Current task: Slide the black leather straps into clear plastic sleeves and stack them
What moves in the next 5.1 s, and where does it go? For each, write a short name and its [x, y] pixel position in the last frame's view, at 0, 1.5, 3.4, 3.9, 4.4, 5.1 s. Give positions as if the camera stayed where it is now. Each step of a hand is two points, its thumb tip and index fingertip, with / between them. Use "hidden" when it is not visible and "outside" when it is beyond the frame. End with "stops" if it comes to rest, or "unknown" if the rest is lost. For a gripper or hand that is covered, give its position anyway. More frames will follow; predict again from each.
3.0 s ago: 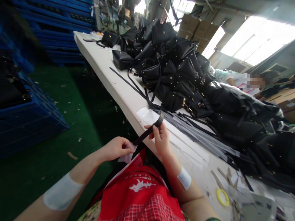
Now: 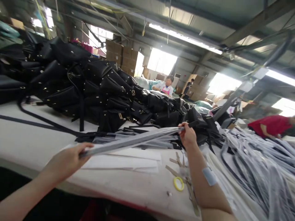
black leather strap: [55, 125] [55, 125] [48, 126] [60, 121] [91, 138] [83, 163]
left hand: [93, 154]/[94, 150] [151, 165]/[152, 162] unknown
right hand: [185, 121]/[183, 124] [176, 163]/[174, 164] [60, 131]/[69, 129] [81, 115]/[88, 118] [106, 148]/[110, 150] [69, 214]/[73, 202]

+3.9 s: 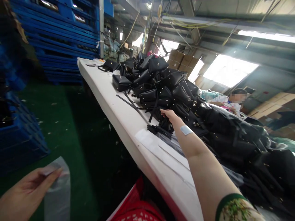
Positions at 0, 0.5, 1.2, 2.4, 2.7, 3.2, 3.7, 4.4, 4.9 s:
black leather strap: [141, 109] [157, 130] [160, 150] [168, 154] [172, 155] [150, 149] [148, 155] [149, 173] [142, 184]
clear plastic sleeve: hidden [95, 212] [128, 195] [129, 203] [130, 202] [132, 200] [128, 192] [128, 187] [138, 181]
right hand: [159, 110]/[161, 114] [169, 144]/[171, 147] [154, 178]/[154, 171] [158, 172]/[161, 169] [162, 168]/[164, 166] [142, 182]/[145, 179] [143, 166]/[139, 162] [170, 141]/[160, 141] [150, 165]/[141, 162]

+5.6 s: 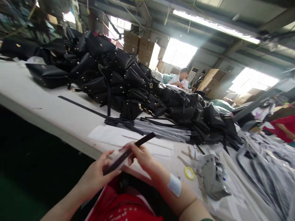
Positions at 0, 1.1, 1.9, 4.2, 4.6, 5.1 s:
black leather strap: [99, 114] [99, 114] [99, 114] [97, 103] [102, 114] [102, 131]
clear plastic sleeve: hidden [138, 135] [138, 136] outside outside outside
left hand: [117, 170]/[115, 155] [167, 146]/[167, 148] [163, 136]/[163, 133] outside [50, 205]/[47, 212] [56, 211]/outside
right hand: [134, 141]/[127, 147] [193, 148]/[191, 148] [177, 148]/[176, 146] [73, 92]/[80, 98] [84, 109]/[90, 113] [79, 155]/[80, 148]

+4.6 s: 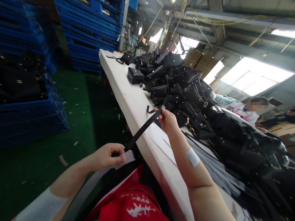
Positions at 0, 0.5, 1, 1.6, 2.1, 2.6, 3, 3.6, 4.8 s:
black leather strap: [158, 113] [155, 126] [150, 131] [142, 130] [154, 135] [149, 135] [149, 132] [144, 131] [125, 159]
clear plastic sleeve: [94, 179] [114, 173] [104, 190] [96, 191] [94, 175] [92, 181] [92, 193] [101, 180] [113, 169]
left hand: [127, 159]/[122, 162] [126, 165]/[120, 169] [114, 190]/[107, 188] [108, 186]/[99, 186] [110, 166]/[104, 168] [114, 164]/[112, 165] [121, 161]/[119, 167] [122, 151]/[124, 157] [131, 148]/[131, 153]
right hand: [161, 108]/[162, 112] [146, 137]/[146, 133] [117, 166]/[117, 168] [117, 164]/[116, 168] [141, 144]/[138, 143] [132, 149]/[129, 149] [145, 138]/[139, 136] [139, 136]/[135, 136] [142, 139]/[134, 141]

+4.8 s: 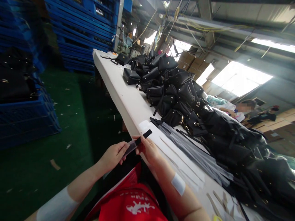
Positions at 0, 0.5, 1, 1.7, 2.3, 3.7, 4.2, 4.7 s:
black leather strap: [127, 152] [152, 159] [194, 136] hidden hidden hidden hidden hidden
clear plastic sleeve: [113, 167] [158, 157] [201, 139] hidden hidden hidden hidden hidden
stack of clear plastic sleeves: [173, 155] [173, 155] [173, 155] [168, 144] [165, 144] [143, 94] [150, 86] [156, 84]
right hand: [142, 136]/[134, 138] [206, 139]/[198, 142] [270, 178]/[265, 178] [189, 176]/[196, 162] [191, 181]/[189, 173] [153, 117]/[152, 117] [151, 106]/[151, 107] [167, 146]/[169, 145]

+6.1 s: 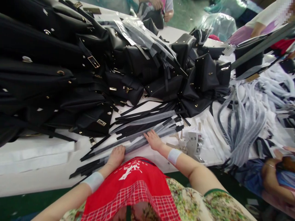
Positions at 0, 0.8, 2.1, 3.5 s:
bundle of sleeved black straps: [134, 142] [132, 146] [129, 138] [129, 128]
left hand: [121, 152]/[123, 151] [116, 152]/[119, 150] [111, 146]/[114, 144] [115, 140]/[118, 130]
right hand: [150, 142]/[144, 135] [156, 140]/[155, 141] [160, 131]/[158, 131] [161, 118]/[159, 118]

